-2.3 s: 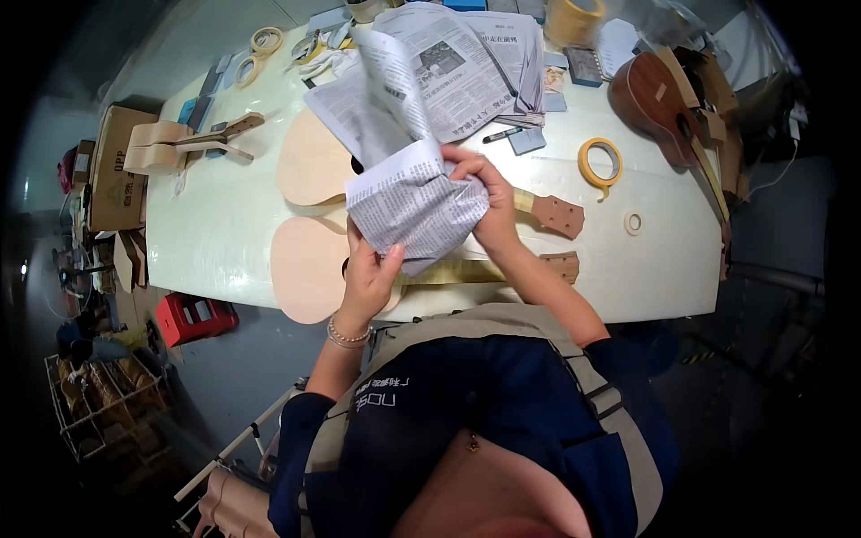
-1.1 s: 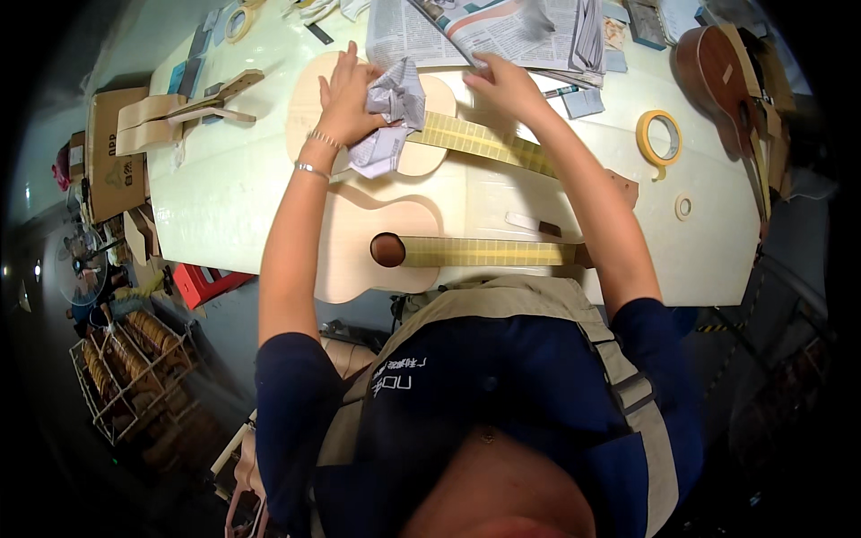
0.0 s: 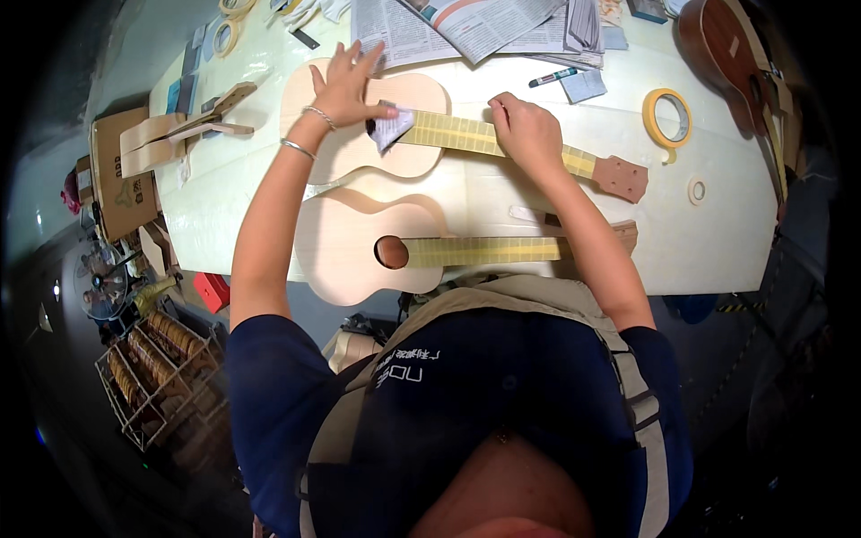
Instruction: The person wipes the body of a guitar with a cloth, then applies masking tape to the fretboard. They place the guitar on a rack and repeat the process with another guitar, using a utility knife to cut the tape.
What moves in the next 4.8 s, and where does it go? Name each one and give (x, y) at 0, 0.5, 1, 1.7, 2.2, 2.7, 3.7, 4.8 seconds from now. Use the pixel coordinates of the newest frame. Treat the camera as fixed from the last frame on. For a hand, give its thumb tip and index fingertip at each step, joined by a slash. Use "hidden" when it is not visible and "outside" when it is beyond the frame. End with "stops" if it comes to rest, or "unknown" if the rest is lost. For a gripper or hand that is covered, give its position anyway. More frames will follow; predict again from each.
pale wooden ukulele: (410, 128) (407, 128) (440, 133) (409, 125) stops
newspaper piece with red and orange print: (478, 24) (478, 24) outside outside outside outside (442, 20) (391, 252)
large newspaper sheet: (387, 34) (387, 34) (387, 34) outside outside (223, 366) stops
left hand: (390, 108)/(379, 48) (374, 101)/(369, 61) (483, 41)/(479, 41) (429, 22)/(416, 20) (364, 23)/(355, 7) outside (413, 74)/(407, 28) (393, 224)/(370, 177)
right hand: (494, 104)/(500, 110) (492, 104)/(498, 110) (488, 108)/(495, 114) (475, 23)/(494, 13) outside/(490, 7) outside (493, 90)/(523, 47) (486, 193)/(486, 188)

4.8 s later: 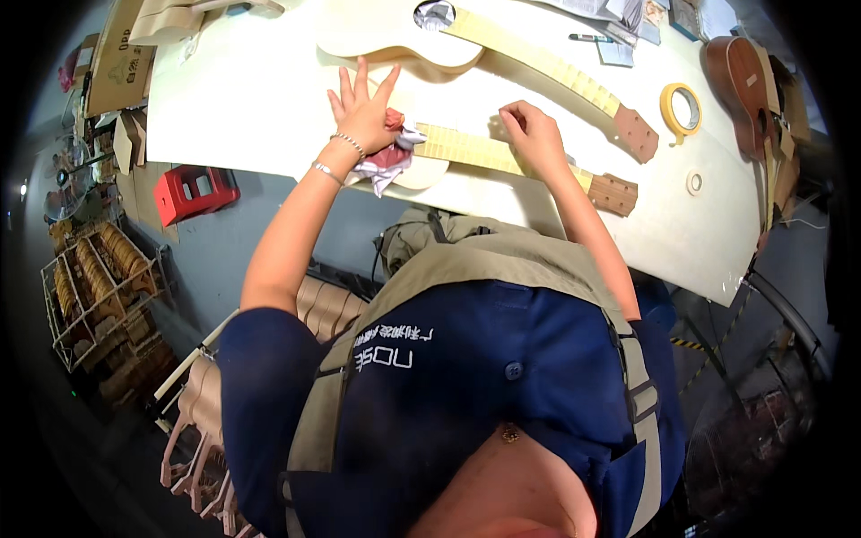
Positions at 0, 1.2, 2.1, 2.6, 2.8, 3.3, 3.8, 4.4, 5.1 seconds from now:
pale wooden ukulele: (451, 22) (451, 22) (343, 7) (362, 180) (401, 195) (497, 480) (332, 456) (333, 477) (352, 462)
pale wooden ukulele: (425, 143) (420, 140) (541, 180) (432, 209) (456, 225) (467, 474) (297, 483) (302, 480) (315, 484)
crumpled black-and-white newspaper piece: (433, 16) (433, 16) (368, 12) hidden hidden hidden hidden hidden hidden
newspaper piece with red and orange print: (390, 151) (404, 133) (520, 173) hidden hidden hidden hidden hidden hidden
left hand: (396, 129)/(392, 73) (405, 146)/(417, 76) outside outside outside (547, 447)/(608, 402) (466, 503)/(487, 492) (341, 454)/(359, 480) (343, 420)/(346, 450)
right hand: (504, 118)/(504, 116) (504, 115)/(508, 117) (684, 236)/(703, 205) (438, 48)/(557, 33) (393, 102)/(501, 56) (515, 504)/(518, 499) (304, 516)/(308, 511) (311, 532)/(310, 534) (303, 492)/(280, 503)

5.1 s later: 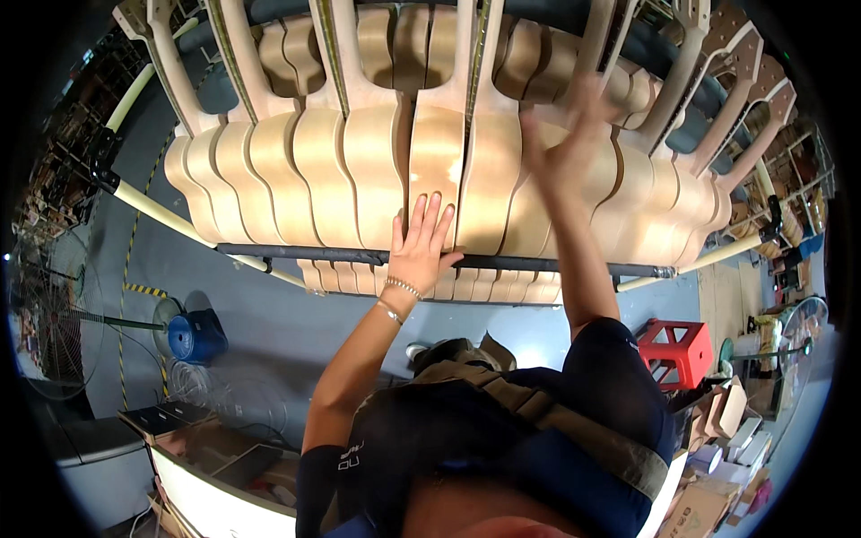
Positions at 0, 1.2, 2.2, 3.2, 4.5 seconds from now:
pale wooden ukulele: hidden (208, 449) outside stops
pale wooden ukulele: hidden (280, 381) outside outside outside
yellow masking tape roll: outside outside outside outside (248, 513)
left hand: (459, 256)/(446, 206) (264, 487)/(249, 470) outside outside outside
right hand: (523, 113)/(582, 80) (177, 335)/(175, 295) outside outside (272, 522)/(240, 526)

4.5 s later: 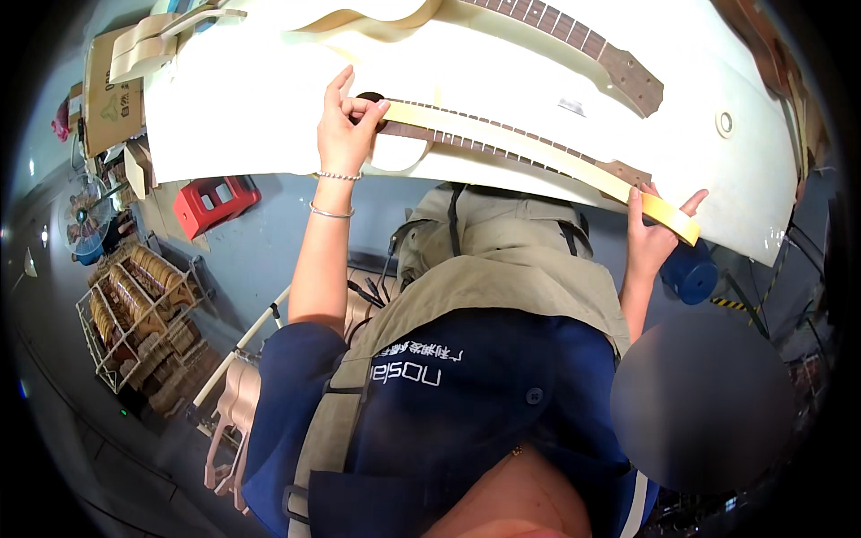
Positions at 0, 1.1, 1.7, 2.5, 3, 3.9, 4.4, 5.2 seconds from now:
yellow masking tape roll: (667, 218) (657, 210) (659, 187) (639, 226) (637, 176) (680, 176) (673, 174) (666, 171)
utility knife blade with wrapped handle: (565, 105) (565, 105) (565, 91) (581, 141) (572, 150) (555, 167) (555, 167) (581, 144)
left hand: (384, 104)/(359, 78) (496, 181)/(484, 116) (557, 93)/(552, 87) (586, 158)/(583, 117) (589, 174)/(585, 161) (387, 114)/(364, 96) (499, 164)/(472, 101) (586, 157)/(581, 122)
right hand: (634, 189)/(700, 189) (624, 180)/(682, 180) (629, 157)/(647, 143) (606, 186)/(624, 158) (630, 185)/(654, 151) (645, 153)/(703, 143) (632, 146)/(682, 137) (629, 144)/(663, 128)

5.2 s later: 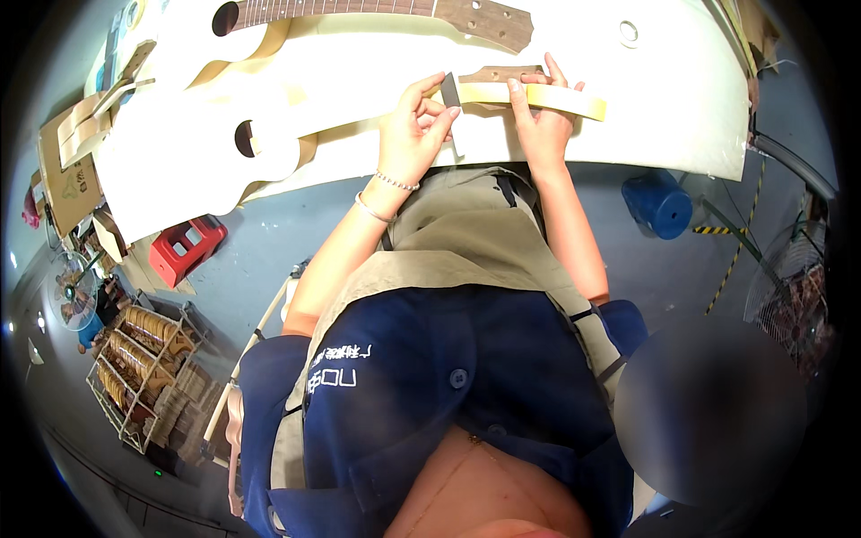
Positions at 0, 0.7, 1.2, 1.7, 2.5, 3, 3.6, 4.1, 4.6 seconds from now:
yellow masking tape roll: (565, 101) (564, 81) (530, 47) (574, 48) (559, 45) (562, 44) (561, 43) (551, 47) (549, 47)
utility knife blade with wrapped handle: (451, 102) (403, 59) (401, 56) (399, 54) (399, 54) (404, 26) outside (433, 34) (428, 37)
left hand: (457, 114)/(444, 81) (396, 72)/(395, 45) (352, 33)/(352, 33) (248, 12)/outside (354, 44)/outside (431, 45)/(422, 39) (405, 14)/outside (431, 32)/outside (429, 30)/(421, 1)
right hand: (507, 85)/(546, 57) (512, 80)/(548, 48) (587, 59)/(587, 28) (513, 26)/(598, 8) (506, 24)/(575, 8) (529, 14)/(540, 10) (515, 17)/(523, 8) (501, 23)/(513, 10) (499, 23)/(509, 10)

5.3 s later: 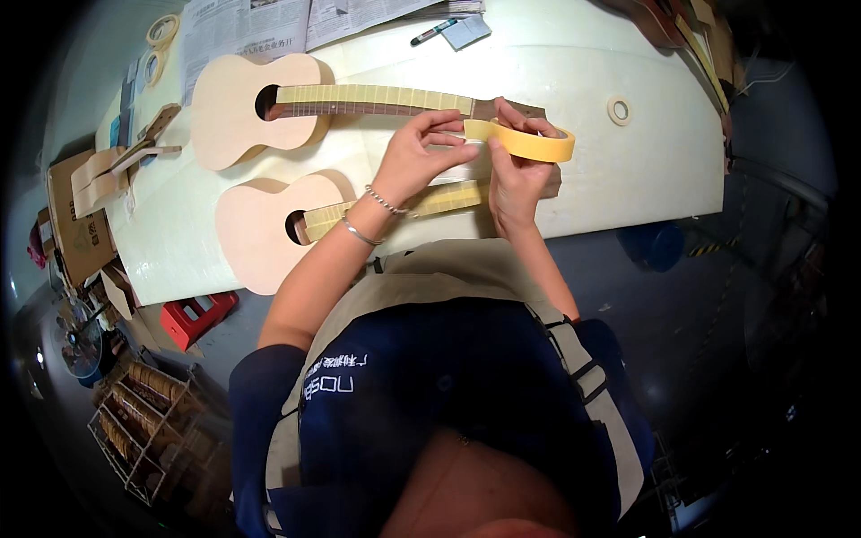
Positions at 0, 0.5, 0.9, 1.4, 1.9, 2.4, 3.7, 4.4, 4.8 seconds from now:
yellow masking tape roll: (533, 140) (579, 127) (579, 141) (571, 140) (565, 140) (561, 143) (558, 53) stops
utility knife blade with wrapped handle: (455, 172) (455, 172) (455, 172) (455, 172) (455, 172) (460, 124) (448, 163) stops
small blue-grey wiping pad: (465, 32) (465, 32) (465, 32) (465, 32) (465, 32) (465, 32) (465, 32) (297, 118) (294, 105)
left hand: (467, 144)/(461, 122) (287, 106)/(279, 104) (296, 106)/(285, 101) (326, 138)/(290, 94) (454, 163)/(456, 150) (462, 124)/(458, 94) (270, 114)/(242, 89) (278, 88)/(250, 70) (276, 88)/(247, 70)
right hand: (491, 141)/(526, 116) (564, 124)/(602, 101) (527, 123)/(597, 99) (526, 117)/(595, 105) (521, 115)/(547, 102) (518, 118)/(534, 105) (484, 62)/(483, 51) (311, 116)/(292, 106) (304, 104)/(294, 94)

